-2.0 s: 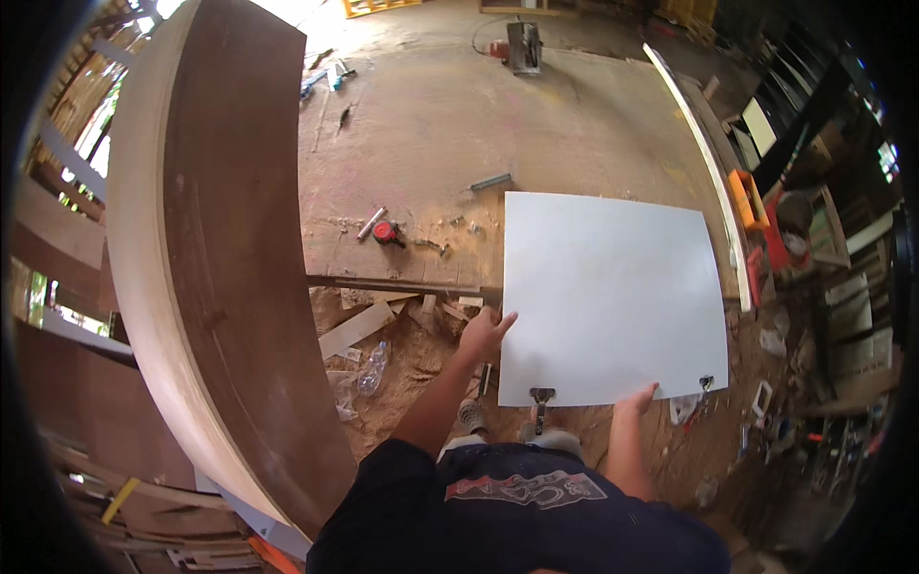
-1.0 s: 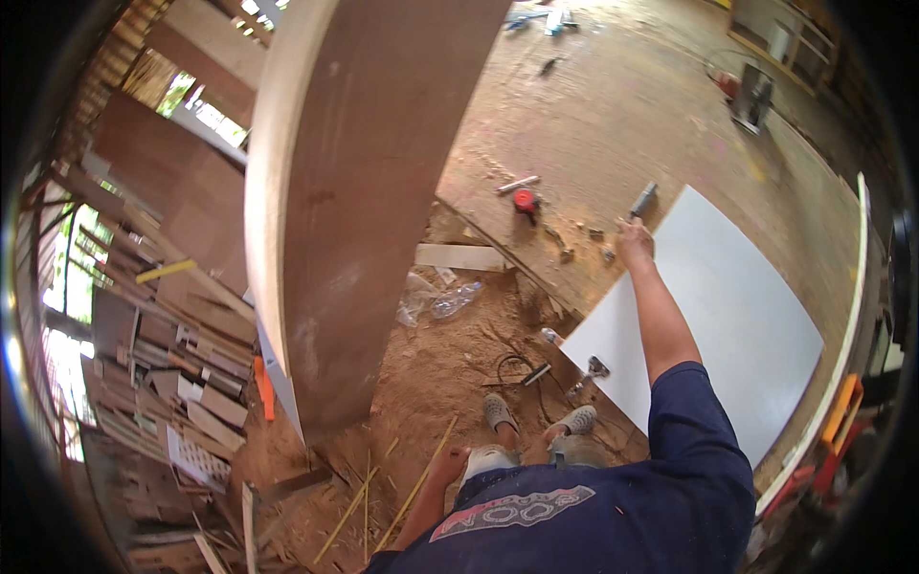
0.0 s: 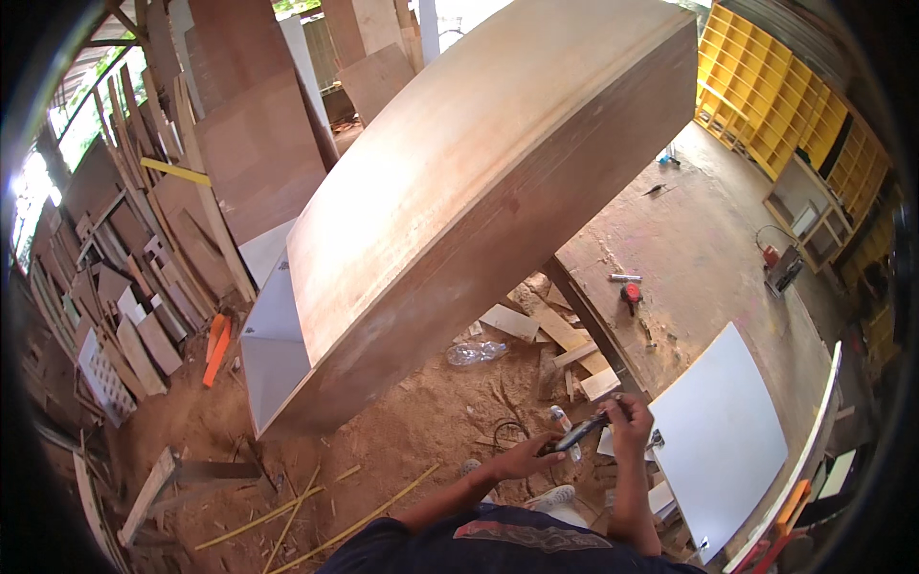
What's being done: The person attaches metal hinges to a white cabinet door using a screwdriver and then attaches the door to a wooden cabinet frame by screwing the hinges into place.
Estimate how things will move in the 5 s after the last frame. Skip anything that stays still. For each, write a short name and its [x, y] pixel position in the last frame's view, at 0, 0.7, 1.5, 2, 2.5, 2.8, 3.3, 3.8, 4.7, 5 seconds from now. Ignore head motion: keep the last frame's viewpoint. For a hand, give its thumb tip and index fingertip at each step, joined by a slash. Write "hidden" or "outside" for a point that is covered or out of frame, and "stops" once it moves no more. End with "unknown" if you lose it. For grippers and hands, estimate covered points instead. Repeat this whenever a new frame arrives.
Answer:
gray-handled screwdriver: [582, 430] [482, 511] [258, 509] [181, 454] [175, 389] [194, 332] [241, 294] [245, 296] [278, 286] [279, 286]
left hand: [563, 454]/[562, 444] [462, 497]/[463, 487] [260, 473]/[265, 477] [193, 434]/[197, 439] [187, 384]/[190, 386] [196, 355]/[200, 355] [223, 334]/[229, 338] [263, 300]/[272, 303] [289, 277]/[294, 279] [290, 277]/[292, 280]
right hand: [613, 401]/[616, 397] [486, 500]/[490, 490] [302, 512]/[311, 509] [217, 457]/[223, 468] [208, 397]/[210, 407] [219, 347]/[221, 355] [262, 311]/[263, 316] [262, 317]/[266, 321] [290, 296]/[287, 300] [294, 297]/[283, 301]

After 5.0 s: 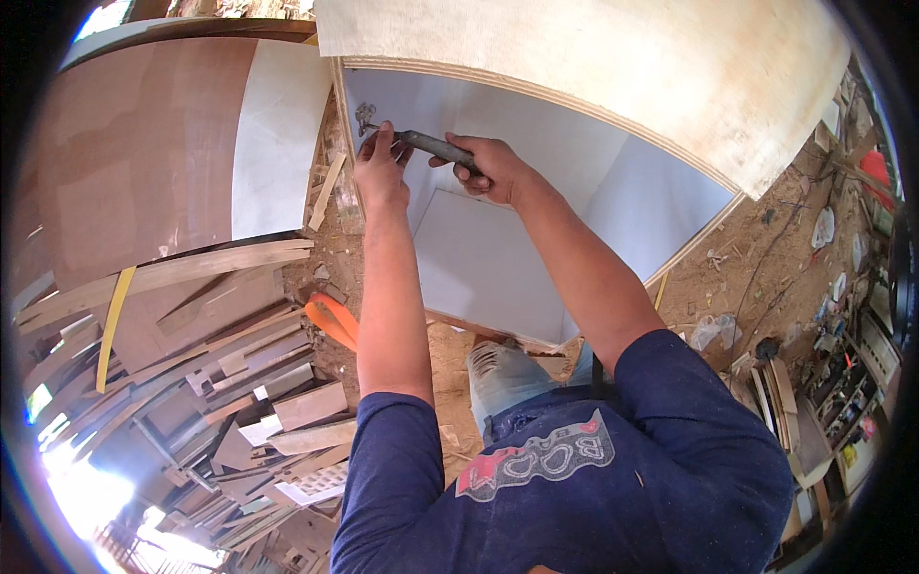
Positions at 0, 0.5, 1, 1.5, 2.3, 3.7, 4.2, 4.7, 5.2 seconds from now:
gray-handled screwdriver: [429, 145] [425, 139] [425, 140] [429, 144] [427, 149] [434, 135] [441, 143] [438, 122] [434, 128]
right hand: [450, 135]/[436, 165] [439, 141]/[449, 134] [446, 145]/[454, 138] [447, 147]/[449, 146] [444, 164]/[448, 146] [458, 135]/[458, 142] [462, 160]/[463, 152] [456, 142]/[459, 134] [452, 117]/[449, 131]

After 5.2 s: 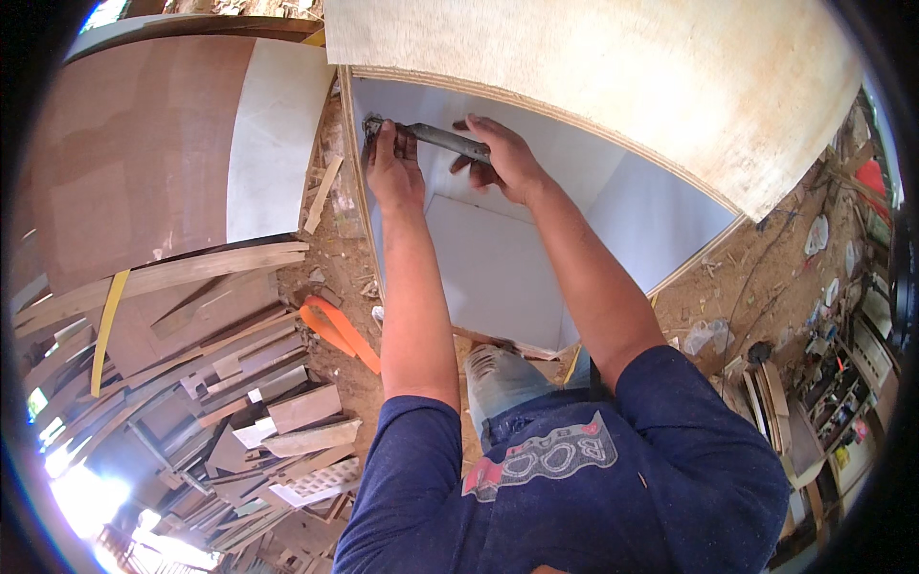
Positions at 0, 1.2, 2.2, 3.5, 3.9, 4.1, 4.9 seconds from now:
gray-handled screwdriver: [442, 139] [439, 133] [439, 128] [435, 119] [400, 112] [403, 117] [420, 317]
metal hinge mounting plate: [372, 125] [372, 125] [372, 125] [374, 116] [366, 120] [358, 137] hidden
left hand: [387, 123]/[384, 122] [387, 118]/[393, 113] [386, 117]/[390, 114] [372, 127]/[377, 122] [374, 166]/[382, 159] [389, 218]/[395, 205] [404, 295]/[417, 291]
right hand: [461, 129]/[457, 143] [455, 138]/[463, 129] [466, 125]/[470, 126] [426, 137]/[436, 131] [378, 131]/[388, 122] [375, 136]/[384, 129] [432, 322]/[430, 306]

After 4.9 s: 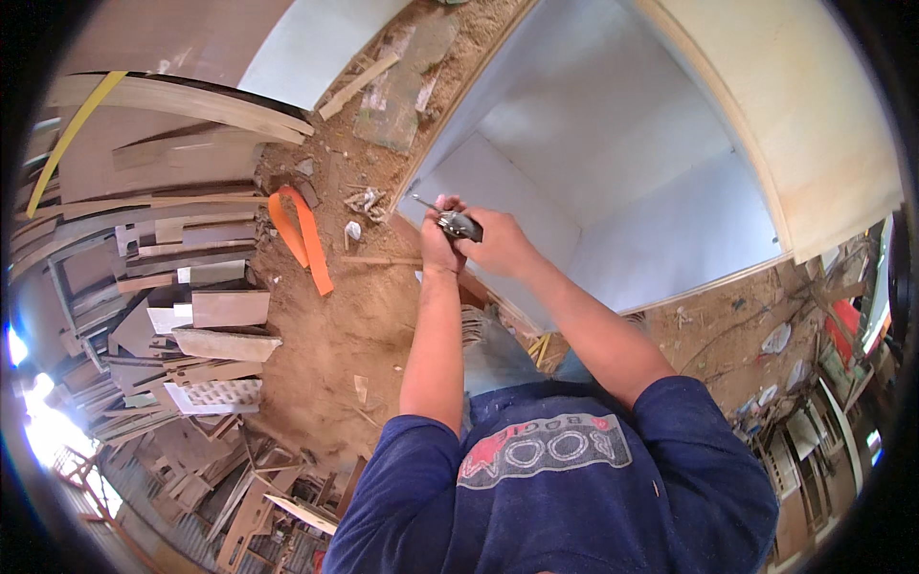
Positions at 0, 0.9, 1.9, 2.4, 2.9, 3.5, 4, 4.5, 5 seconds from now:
gray-handled screwdriver: [455, 224] [439, 212] [442, 207] [449, 208] [448, 209] [449, 204] [450, 205] [441, 197] [436, 186]
left hand: [438, 198]/[454, 199] [425, 201]/[433, 199] [426, 192]/[431, 195] [425, 193]/[436, 195] [431, 197]/[440, 195] [428, 189]/[440, 186] [424, 191]/[443, 186] [419, 179]/[435, 175] [410, 170]/[423, 164]
right hand: [469, 234]/[470, 217] [445, 216]/[448, 222] [444, 214]/[452, 209] [454, 216]/[460, 210] [457, 216]/[457, 218] [457, 214]/[458, 215] [460, 209]/[454, 201] [453, 214]/[446, 201] [449, 207]/[445, 197]

